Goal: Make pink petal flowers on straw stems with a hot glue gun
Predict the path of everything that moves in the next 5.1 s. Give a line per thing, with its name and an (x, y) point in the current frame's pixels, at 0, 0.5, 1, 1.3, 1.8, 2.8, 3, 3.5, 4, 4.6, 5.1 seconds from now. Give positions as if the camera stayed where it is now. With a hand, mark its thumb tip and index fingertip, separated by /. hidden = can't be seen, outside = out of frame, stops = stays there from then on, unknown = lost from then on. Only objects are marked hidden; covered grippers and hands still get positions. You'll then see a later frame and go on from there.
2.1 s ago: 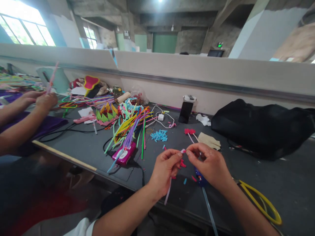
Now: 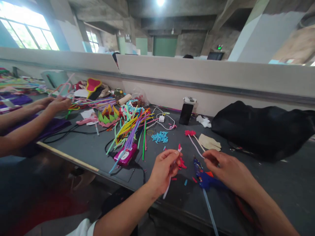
blue hot glue gun: (204, 179) (206, 178) (231, 169) (219, 173) (216, 172) (215, 172) (215, 172) (213, 172) (207, 176) (203, 180) (203, 180)
left hand: (179, 151)/(182, 156) (178, 150)/(180, 156) (179, 150)/(180, 156) (180, 151)/(182, 157) (182, 153)/(184, 159) (183, 153)/(184, 160) (183, 153)/(184, 159) (182, 153)/(183, 159) (174, 147)/(176, 152) (177, 147)/(178, 153) (176, 148)/(177, 153)
right hand: (206, 160)/(203, 159) (215, 184)/(205, 168) (222, 172)/(218, 169) (211, 180)/(207, 177) (208, 181)/(207, 179) unknown

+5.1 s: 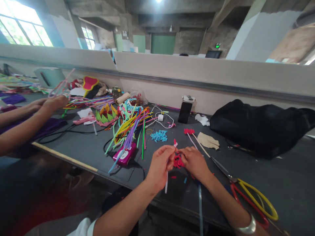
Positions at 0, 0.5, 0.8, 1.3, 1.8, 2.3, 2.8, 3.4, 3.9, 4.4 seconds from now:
pale pink straw stem with flower tip: (168, 168) (170, 168) (169, 169) (171, 171) (170, 170) (173, 173) (175, 176) stops
small pink petal: hidden hidden hidden hidden hidden (198, 154) (192, 157) stops
left hand: (176, 147)/(177, 152) (177, 148)/(179, 153) (177, 148)/(179, 153) (179, 150)/(181, 154) (179, 150)/(181, 155) (182, 152)/(183, 158) (187, 157)/(185, 162) (190, 158)/(188, 163) stops
right hand: (182, 155)/(178, 154) (179, 156)/(177, 158) (184, 151)/(181, 151) (186, 155)/(183, 158) (182, 154)/(180, 156) (201, 154)/(197, 151) (195, 158)/(194, 156) (195, 159)/(198, 162) (196, 158)/(201, 165) (195, 158)/(201, 166)

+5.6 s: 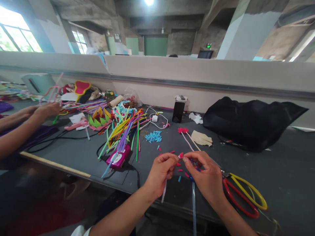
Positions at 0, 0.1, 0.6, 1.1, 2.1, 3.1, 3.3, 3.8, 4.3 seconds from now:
pale pink straw stem with flower tip: (168, 177) (168, 177) (168, 177) (168, 177) (165, 173) (163, 168) (163, 169) stops
small pink petal: (182, 155) (182, 155) (182, 156) (181, 155) (175, 147) (172, 144) (172, 144) (169, 143) (169, 142)
left hand: (179, 158)/(178, 162) (180, 158)/(178, 162) (181, 159)/(179, 162) (179, 158)/(179, 163) (174, 150)/(178, 157) (172, 148)/(171, 152) stops
right hand: (186, 158)/(184, 158) (186, 158)/(185, 159) (186, 158)/(186, 161) (187, 158)/(186, 155) (195, 161)/(193, 161) (192, 169)/(190, 169) (188, 169)/(185, 169) (209, 184)/(202, 168) unknown

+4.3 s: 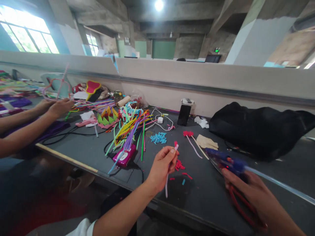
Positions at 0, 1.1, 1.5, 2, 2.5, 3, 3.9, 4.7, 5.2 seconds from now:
pale pink straw stem with flower tip: (168, 171) (171, 172) (171, 172) (171, 172) (171, 172) (171, 173) (170, 173) (172, 175) (174, 177)
blue hot glue gun: hidden (221, 172) (221, 172) (220, 172) (219, 173) (220, 173) (210, 179) (207, 179) (207, 179)
small pink petal: (176, 144) (183, 151) (183, 151) (183, 151) (183, 151) (183, 151) (181, 148) (184, 151) (187, 153)
left hand: (177, 150)/(178, 155) (182, 154)/(183, 160) (183, 154)/(183, 160) (183, 154)/(183, 160) (182, 154)/(183, 161) (182, 155)/(183, 161) (180, 153)/(181, 159) (183, 155)/(184, 161) (187, 157)/(185, 164)

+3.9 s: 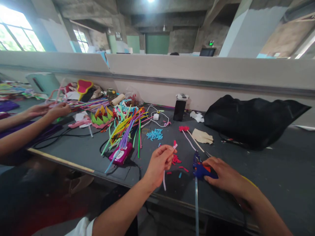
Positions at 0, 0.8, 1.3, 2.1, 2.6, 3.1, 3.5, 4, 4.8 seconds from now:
pale pink straw stem with flower tip: (165, 168) (167, 170) (169, 172) stops
small pink petal: (175, 144) (178, 146) (181, 148) (185, 151) stops
left hand: (175, 148)/(176, 154) (177, 150)/(178, 155) (181, 152)/(180, 158) (185, 155)/(184, 160) (185, 155)/(184, 160) (185, 155)/(184, 160) (185, 155)/(184, 160) (185, 156)/(184, 161) (183, 154)/(181, 160)
right hand: (205, 175)/(202, 168) (187, 159)/(184, 159) (194, 153)/(192, 150) (191, 154)/(190, 155) (191, 154)/(189, 155) (190, 153)/(189, 154) (190, 153)/(189, 154) (190, 153)/(189, 154) (191, 155)/(189, 152)

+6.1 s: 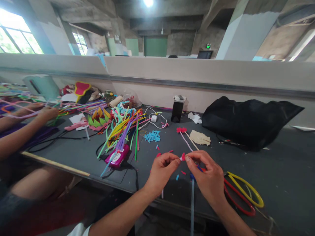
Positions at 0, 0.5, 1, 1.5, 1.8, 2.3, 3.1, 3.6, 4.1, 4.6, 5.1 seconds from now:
pale pink straw stem with flower tip: (167, 176) (167, 176) (167, 176) (166, 176) (166, 176) (165, 174) (162, 172) (163, 173) stops
blue hot glue gun: (193, 174) (193, 174) (193, 174) (193, 174) (193, 174) (193, 174) (199, 171) (223, 165) (204, 169) (204, 169) hidden
small pink petal: (183, 155) (183, 155) (183, 155) (180, 153) (181, 153) (176, 149) (171, 143) (171, 143) (173, 145) stops
small pink petal: (184, 158) (184, 158) (184, 158) (182, 155) (183, 157) (178, 151) (172, 144) (173, 145) (175, 146) stops
left hand: (182, 159)/(181, 163) (183, 160)/(182, 163) (182, 159)/(181, 163) (179, 157)/(177, 162) (180, 158)/(178, 162) (177, 154)/(176, 160) (170, 149)/(172, 155) (171, 149)/(172, 156) (173, 150)/(173, 157) stops
right hand: (189, 158)/(187, 160) (189, 157)/(188, 161) (189, 157)/(187, 157) (187, 158)/(185, 158) (187, 158)/(186, 161) (194, 156)/(192, 154) (205, 176)/(202, 169) (214, 170)/(204, 166) (199, 180)/(196, 176) (198, 179)/(197, 179) unknown

